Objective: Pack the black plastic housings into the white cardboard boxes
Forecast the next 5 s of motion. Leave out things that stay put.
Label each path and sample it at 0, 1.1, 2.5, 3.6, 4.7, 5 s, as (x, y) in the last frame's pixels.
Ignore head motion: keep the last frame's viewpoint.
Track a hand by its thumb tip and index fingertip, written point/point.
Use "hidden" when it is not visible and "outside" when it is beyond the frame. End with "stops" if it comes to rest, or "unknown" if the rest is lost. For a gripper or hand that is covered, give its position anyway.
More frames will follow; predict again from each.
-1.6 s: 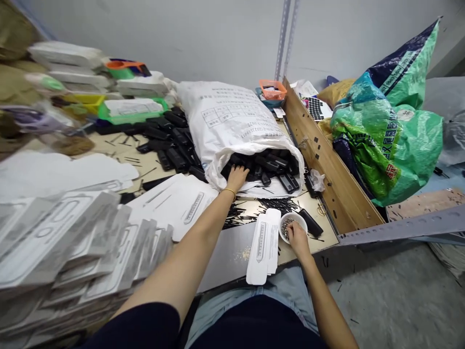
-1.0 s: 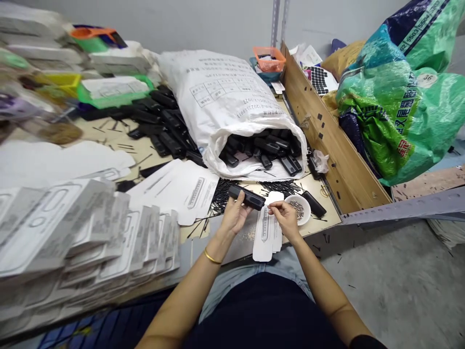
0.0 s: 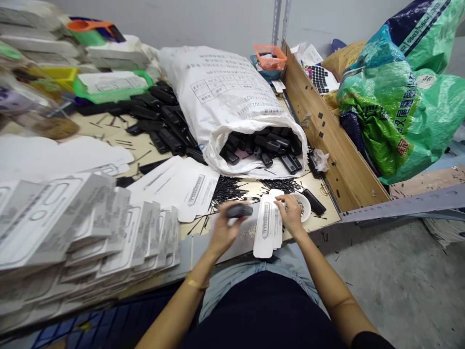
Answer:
black plastic housing: (240, 210) (249, 187) hidden hidden hidden hidden
white cardboard box: (265, 227) (258, 227) (225, 212) (238, 203) (190, 201) outside
left hand: (244, 214)/(235, 202) (264, 208)/(257, 190) (234, 215)/(220, 201) (249, 209)/(233, 190) (216, 195)/(200, 180) (80, 158)/(19, 164)
right hand: (275, 203)/(272, 201) (265, 194)/(263, 195) (248, 194)/(245, 194) (259, 181)/(262, 172) (259, 198)/(254, 194) (261, 197)/(258, 197)

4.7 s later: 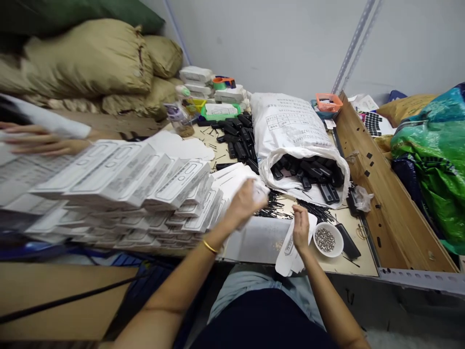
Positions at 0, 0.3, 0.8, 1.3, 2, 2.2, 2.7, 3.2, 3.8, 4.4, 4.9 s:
black plastic housing: hidden hidden hidden (288, 188) (287, 216) (285, 215) (284, 217) (279, 219) (288, 200) stops
white cardboard box: (256, 195) (152, 158) (167, 174) stops
white cardboard box: (290, 246) (290, 246) (290, 246) (290, 246) (290, 246) (290, 246) (290, 246) (290, 246) (288, 237) (292, 256) (286, 253)
left hand: (266, 198)/(258, 183) (210, 151)/(185, 149) (292, 174)/(290, 172) (288, 184)/(284, 175) (281, 208)/(286, 204) (281, 209)/(284, 203) (281, 208)/(282, 206) (273, 214)/(271, 205) (292, 217)/(290, 201) (302, 228)/(300, 219) (298, 233)/(286, 208)
right hand: (296, 213)/(292, 208) (299, 212)/(295, 211) (319, 238)/(315, 239) (327, 232)/(326, 230) (308, 223)/(306, 224) (305, 226)/(303, 228) (304, 230)/(302, 232) (309, 229)/(306, 225) (305, 218)/(308, 218) (308, 220)/(303, 225) (301, 219)/(296, 221)

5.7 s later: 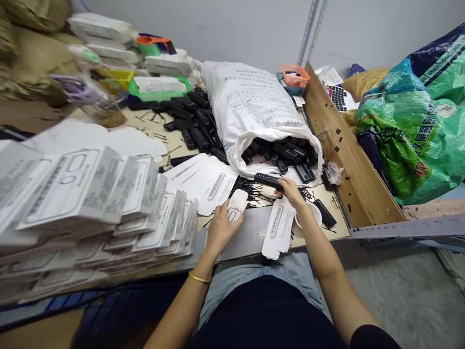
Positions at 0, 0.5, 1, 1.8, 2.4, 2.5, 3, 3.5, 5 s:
white cardboard box: (235, 208) (240, 212) (251, 209) (255, 212) (236, 188) (176, 149) (30, 173) hidden hidden
left hand: (243, 214)/(233, 199) (245, 219)/(237, 200) (257, 215)/(250, 195) (265, 219)/(252, 198) (237, 199)/(225, 176) (184, 171)/(149, 140) (242, 176)/(242, 170) (254, 152)/(246, 150) (252, 202)/(259, 198)
right hand: (275, 183)/(271, 183) (263, 193)/(263, 194) (269, 189)/(268, 184) (260, 208)/(257, 208) (277, 206)/(271, 197) (279, 201)/(274, 195) (301, 218)/(298, 219) (305, 212)/(305, 213) (280, 214)/(276, 215)

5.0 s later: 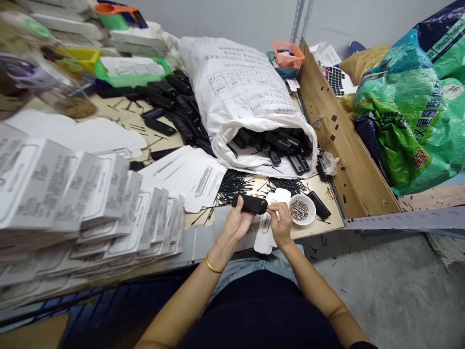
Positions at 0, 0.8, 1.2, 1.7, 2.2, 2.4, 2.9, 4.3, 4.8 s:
black plastic housing: (250, 204) (225, 203) (241, 184) (249, 181) (250, 182) (250, 182) (250, 182) (250, 182) (245, 179)
white cardboard box: (265, 231) (265, 231) (265, 231) (265, 231) (264, 223) (260, 221) (259, 234) (259, 231) (225, 216)
left hand: (240, 197)/(248, 193) (234, 203)/(231, 195) (243, 180)/(241, 177) (254, 181)/(243, 169) (270, 218)/(265, 198) (270, 219)/(269, 204) (269, 218)/(275, 218) (255, 217)/(248, 196) (238, 217)/(216, 202)
right hand: (271, 210)/(267, 211) (274, 212)/(271, 210) (297, 208)/(294, 210) (297, 208)/(293, 209) (281, 200)/(282, 199) (278, 196)/(278, 197) (266, 209)/(274, 207) (264, 200)/(263, 198) (250, 188)/(251, 178)

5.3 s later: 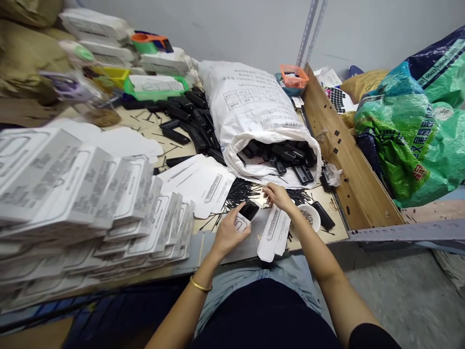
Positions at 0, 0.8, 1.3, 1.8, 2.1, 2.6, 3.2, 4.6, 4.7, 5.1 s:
white cardboard box: (243, 220) (256, 210) (251, 218) (240, 221) (200, 225) (197, 225) (193, 183) hidden hidden hidden
left hand: (250, 224)/(248, 203) (261, 215)/(257, 202) (261, 217)/(245, 197) (244, 222)/(233, 211) (208, 235)/(206, 216) (203, 238)/(206, 216) (200, 202)/(200, 179) (249, 197)/(252, 191) (252, 195)/(254, 191) (282, 185)/(280, 179)
right hand: (264, 195)/(260, 196) (263, 204)/(266, 196) (255, 211)/(250, 210) (262, 215)/(261, 204) (279, 211)/(279, 204) (284, 214)/(284, 209) (280, 211)/(278, 208) (312, 215)/(308, 213) (308, 220)/(305, 219) (302, 222)/(299, 223)

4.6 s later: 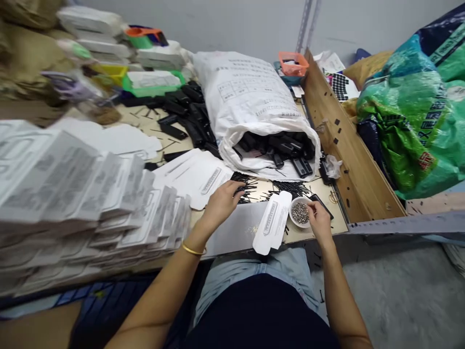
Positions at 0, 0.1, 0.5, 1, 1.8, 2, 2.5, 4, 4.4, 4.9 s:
black plastic housing: hidden hidden hidden hidden (258, 203) (259, 205) (258, 204) (244, 198) (241, 200) (250, 204)
left hand: (241, 190)/(244, 184) (246, 189)/(249, 185) (278, 178)/(277, 173) (271, 163)/(271, 155) (250, 195)/(255, 190) (251, 196)/(256, 192) (250, 194)/(255, 191) (237, 189)/(239, 186) (234, 192)/(236, 190) (243, 197)/(250, 192)
right hand: (308, 208)/(305, 206) (305, 213)/(302, 213) (299, 215)/(296, 217) (304, 206)/(304, 205) (278, 210)/(276, 208) (277, 211)/(275, 211) (277, 210)/(277, 211) (300, 202)/(299, 203) (301, 212)/(299, 211) (297, 208)/(296, 207)

